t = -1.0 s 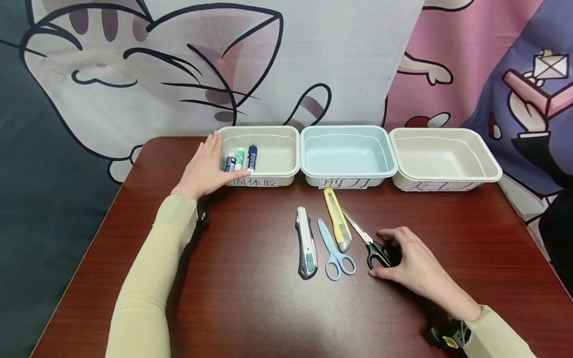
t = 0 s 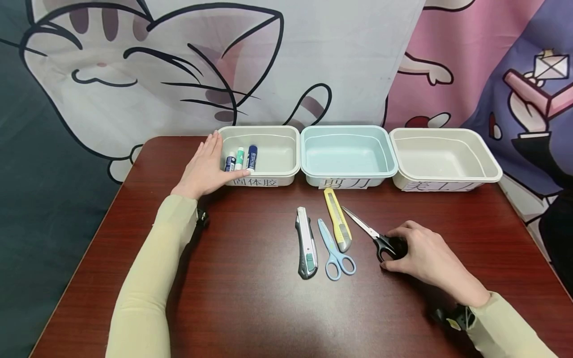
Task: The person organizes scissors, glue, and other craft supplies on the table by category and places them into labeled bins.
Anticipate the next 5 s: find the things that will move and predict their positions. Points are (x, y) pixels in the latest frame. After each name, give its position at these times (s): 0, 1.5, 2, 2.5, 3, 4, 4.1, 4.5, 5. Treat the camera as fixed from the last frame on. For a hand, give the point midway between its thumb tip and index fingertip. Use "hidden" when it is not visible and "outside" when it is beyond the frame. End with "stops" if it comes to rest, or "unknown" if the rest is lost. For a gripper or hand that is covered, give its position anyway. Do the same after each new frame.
black-handled scissors: (378, 239) (375, 192) (375, 155) (364, 138) (355, 145) (346, 162) stops
right hand: (386, 251) (384, 209) (384, 170) (375, 152) (367, 151) (387, 126) (389, 125) (396, 128) (391, 136)

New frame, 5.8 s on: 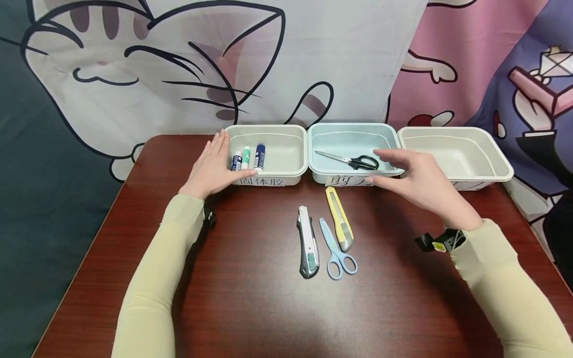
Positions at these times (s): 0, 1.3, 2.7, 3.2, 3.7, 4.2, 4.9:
light blue scissors: (337, 252) (337, 252) (340, 248) (340, 247) (342, 246) (344, 245) (347, 240)
right hand: (371, 166) (332, 253) (342, 259) (345, 260) (348, 258) (351, 256) (352, 249)

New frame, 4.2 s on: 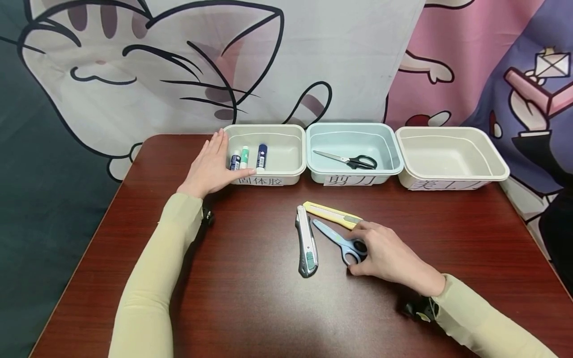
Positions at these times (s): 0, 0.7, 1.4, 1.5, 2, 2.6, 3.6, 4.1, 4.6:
light blue scissors: (343, 244) (346, 240) (353, 210) (359, 198) (362, 153) (353, 142) (340, 156) stops
right hand: (349, 255) (350, 248) (359, 222) (363, 211) (368, 165) (358, 149) (360, 145) (356, 159) (351, 177)

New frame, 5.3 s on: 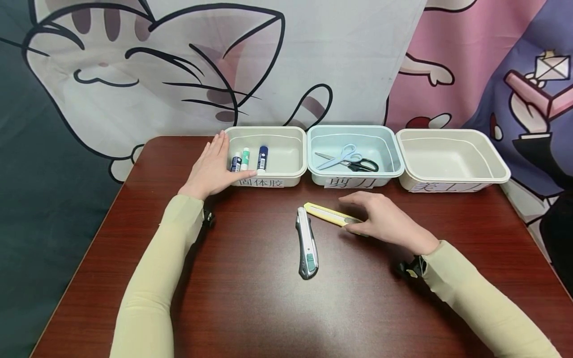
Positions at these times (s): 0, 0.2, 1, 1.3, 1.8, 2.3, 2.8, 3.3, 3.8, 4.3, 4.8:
yellow utility knife: (337, 219) (337, 218) (338, 217) (338, 217) (341, 217) (350, 208) (362, 200) (379, 187) (406, 165) (433, 152) (439, 154)
right hand: (342, 214) (341, 219) (343, 222) (344, 221) (349, 221) (360, 213) (372, 206) (389, 191) (413, 172) (439, 157) (446, 158)

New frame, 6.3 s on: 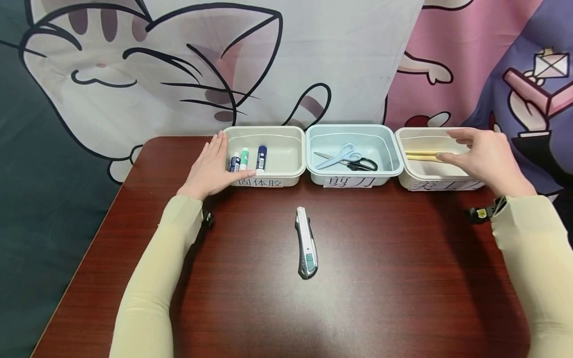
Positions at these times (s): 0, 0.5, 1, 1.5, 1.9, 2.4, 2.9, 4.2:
right hand: (446, 142) (436, 147) (412, 160) (370, 180) (337, 203) (312, 232) (300, 237) (302, 240)

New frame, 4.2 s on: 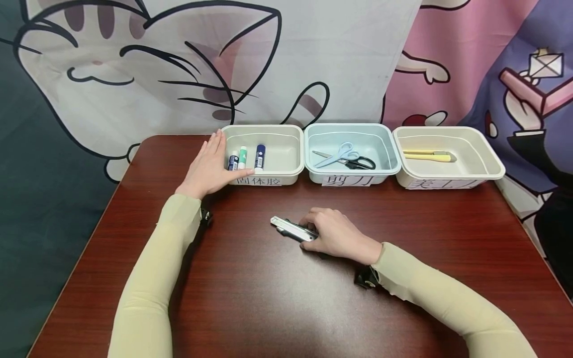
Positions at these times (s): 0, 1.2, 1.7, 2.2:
silver and black utility knife: (300, 233) (357, 176) (403, 143) (436, 132)
right hand: (301, 238) (362, 183) (405, 145) (441, 134)

